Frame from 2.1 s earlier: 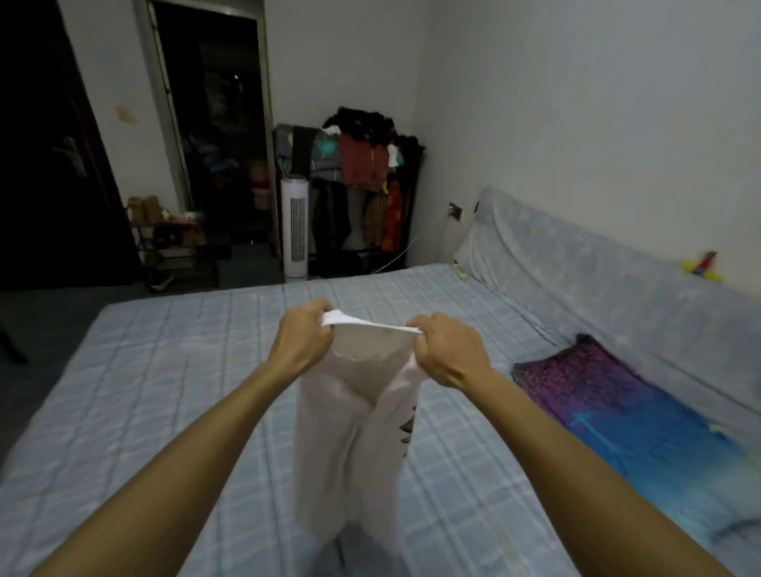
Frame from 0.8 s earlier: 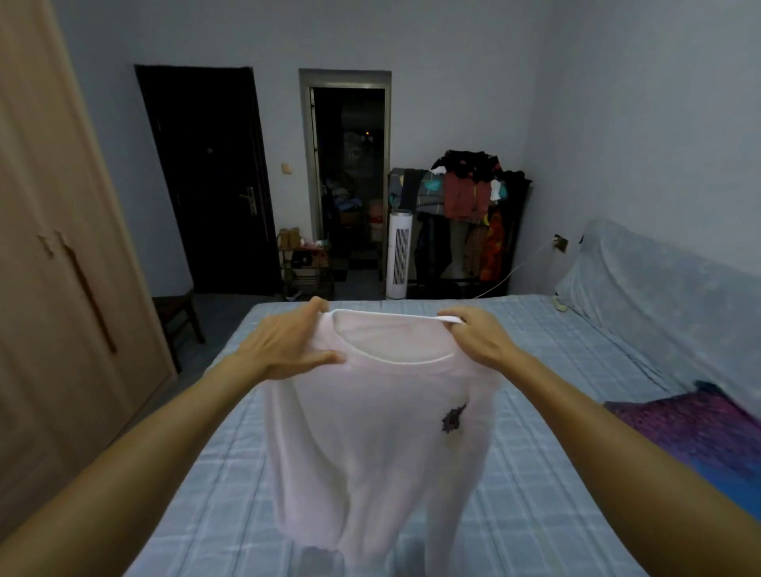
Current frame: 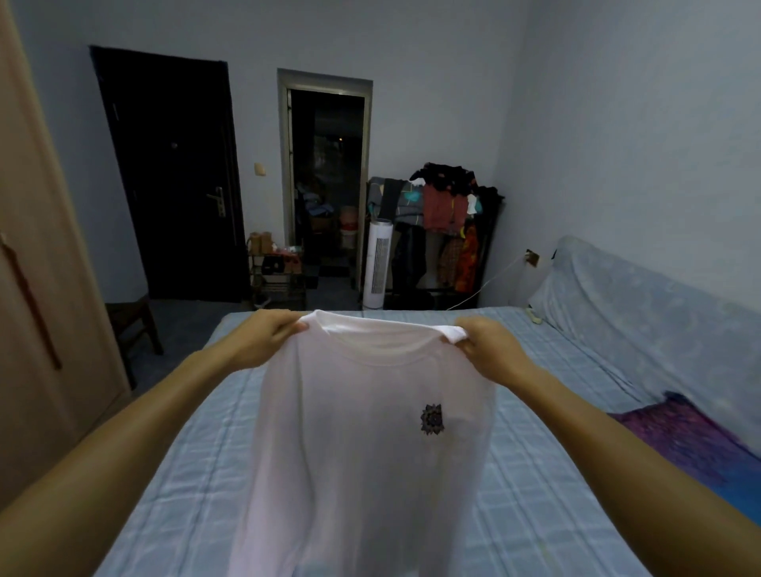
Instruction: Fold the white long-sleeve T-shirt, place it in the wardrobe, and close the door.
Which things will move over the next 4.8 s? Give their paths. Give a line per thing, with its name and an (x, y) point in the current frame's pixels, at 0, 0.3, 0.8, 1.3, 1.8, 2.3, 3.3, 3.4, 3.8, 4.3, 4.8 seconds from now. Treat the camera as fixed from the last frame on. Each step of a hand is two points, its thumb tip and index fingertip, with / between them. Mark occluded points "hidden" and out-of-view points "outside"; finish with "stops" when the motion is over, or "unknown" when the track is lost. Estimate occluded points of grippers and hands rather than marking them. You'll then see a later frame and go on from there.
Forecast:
white long-sleeve T-shirt: (371, 446) (352, 429) (352, 427) (409, 498) outside outside (373, 479) (368, 486) (364, 532) stops
left hand: (305, 323)/(316, 322) (286, 313)/(293, 320) (287, 296)/(288, 300) (249, 324)/(253, 322) (201, 345)/(206, 344) (118, 365)/(129, 348) (344, 406)/(337, 397) (351, 439)/(342, 433) (333, 561)/(323, 551) outside outside
right hand: (452, 337)/(457, 347) (436, 340)/(449, 350) (458, 313)/(446, 331) (484, 361)/(494, 340) (499, 332)/(489, 361) (519, 345)/(508, 337) (392, 402)/(398, 397) (387, 435)/(390, 430) (386, 529)/(388, 523) outside outside

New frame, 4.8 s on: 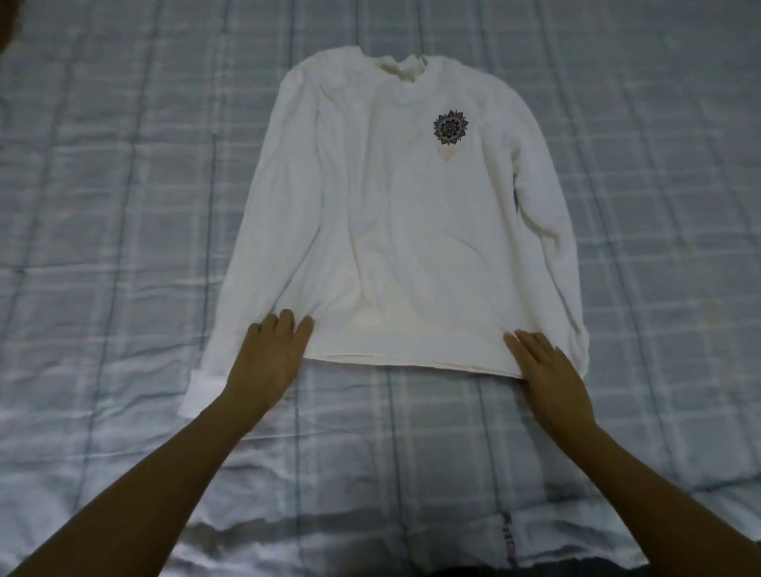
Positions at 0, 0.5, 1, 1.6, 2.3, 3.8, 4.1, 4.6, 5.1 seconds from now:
white long-sleeve T-shirt: (410, 220) (407, 241) (408, 226) (414, 189) (393, 186) (395, 236) (386, 246) (384, 241) (377, 246)
left hand: (270, 362)/(295, 323) (323, 374)/(310, 371) (415, 193)/(401, 156) (402, 73)/(393, 62) (327, 71)/(322, 57) (445, 262)/(447, 223) (324, 270)/(314, 249) (383, 301)/(387, 253) (251, 299)/(230, 281)
right hand: (542, 379)/(517, 336) (518, 371)/(499, 343) (508, 190)/(505, 188) (489, 106)/(493, 99) (475, 77)/(479, 72) (505, 229)/(508, 224) (395, 281)/(387, 278) (424, 283)/(439, 279) (322, 323)/(334, 340)

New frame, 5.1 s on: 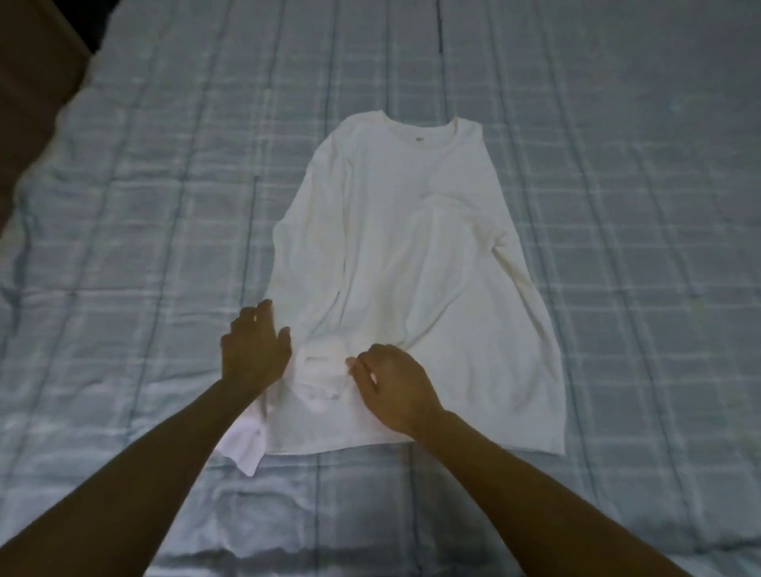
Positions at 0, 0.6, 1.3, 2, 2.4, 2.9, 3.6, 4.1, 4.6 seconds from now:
white long-sleeve T-shirt: (404, 285) (410, 277) (418, 278) (497, 288) (511, 295) (504, 293) (508, 286) (539, 287) (517, 269)
left hand: (284, 329)/(265, 310) (366, 270)/(372, 268) (356, 365)/(331, 327) (570, 406)/(576, 357) (512, 370)/(513, 348) (496, 430)/(502, 377) (440, 428)/(472, 384) (526, 280)/(541, 251) (482, 317)/(506, 293)
right hand: (353, 357)/(361, 373) (427, 309)/(420, 304) (448, 359)/(446, 338) (609, 361)/(594, 354) (558, 363)/(562, 352) (507, 404)/(516, 370) (507, 437)/(503, 392) (578, 337)/(602, 286) (502, 376)/(518, 319)

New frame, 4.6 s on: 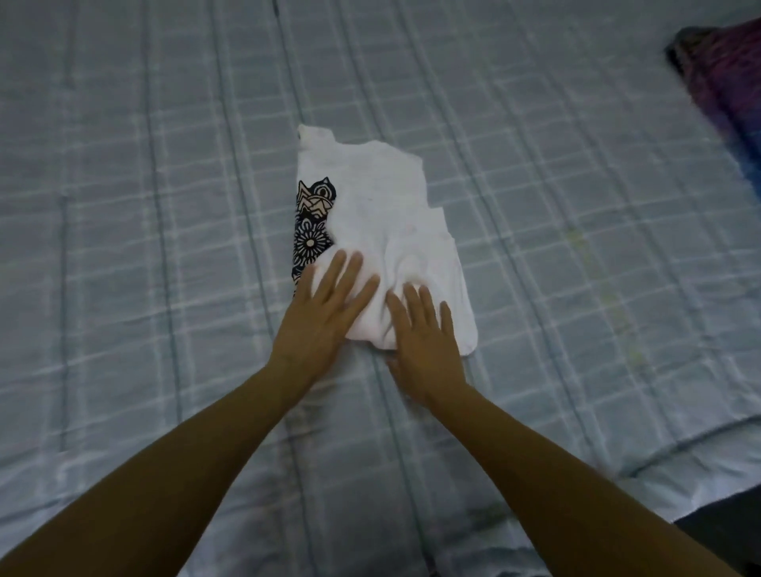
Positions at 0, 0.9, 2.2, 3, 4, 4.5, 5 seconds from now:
white long-sleeve T-shirt: (375, 244) (352, 305) (319, 244) hidden hidden hidden hidden
left hand: (342, 307)/(365, 274) (305, 290)/(296, 230) (298, 324)/(300, 247) unknown
right hand: (391, 362)/(393, 297) (425, 274)/(401, 231) (352, 292)/(328, 242) unknown

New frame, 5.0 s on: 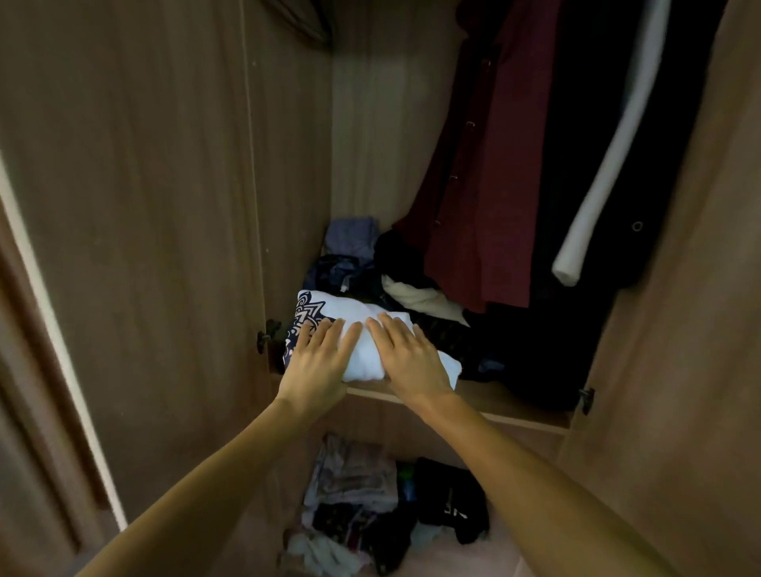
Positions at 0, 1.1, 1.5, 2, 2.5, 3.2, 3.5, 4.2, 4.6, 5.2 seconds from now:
white long-sleeve T-shirt: (363, 335) (336, 333) (338, 328) (330, 337) (330, 337) (330, 337) (330, 337) hidden hidden hidden
wooden wardrobe door: (143, 274) (143, 274) (143, 274) (143, 274) (143, 274) (211, 292) (270, 280) (333, 273) (324, 267) (330, 270)
left hand: (338, 376)/(352, 331) (331, 370)/(324, 338) (323, 376)/(321, 348) (310, 359)/(295, 347) (75, 438)/(43, 417) (119, 402)/(93, 384) (222, 442)/(194, 366) (425, 382)/(404, 322) (429, 355)/(415, 304) (408, 386)/(410, 374)
right hand: (387, 366)/(375, 322) (336, 351)/(341, 341) (346, 338)/(347, 337) (329, 344)/(327, 335) (170, 405)/(172, 380) (150, 400)/(179, 381) (230, 409)/(248, 389) (423, 376)/(423, 360) (429, 356)/(429, 343) (443, 402)/(455, 388)

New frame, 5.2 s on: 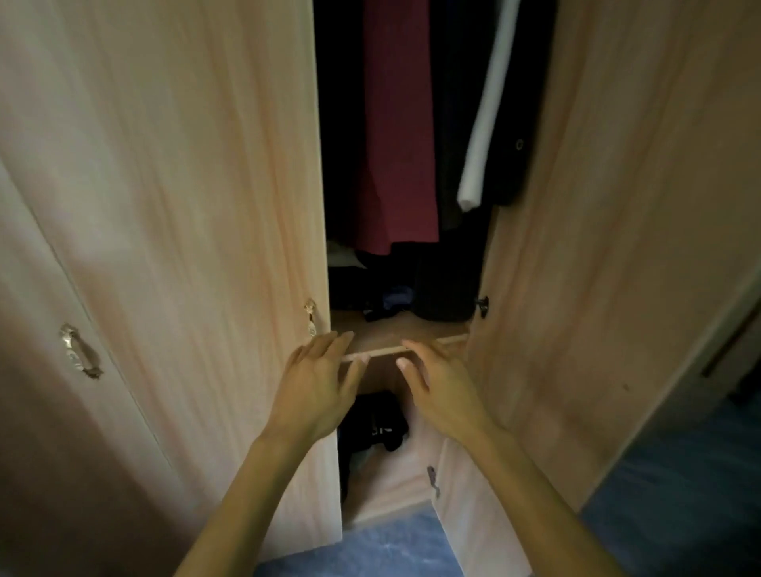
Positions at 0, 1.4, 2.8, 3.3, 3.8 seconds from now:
wooden wardrobe door: (601, 262) (670, 233) (424, 207) (422, 204) (417, 214)
left hand: (362, 355)/(351, 339) (651, 386)/(578, 339) (323, 268)/(302, 252) (324, 265)/(307, 253) (306, 295)/(297, 288)
right hand: (400, 357)/(400, 338) (624, 359)/(632, 350) (321, 271)/(346, 244) (320, 273)/(338, 236) (337, 288)/(342, 272)

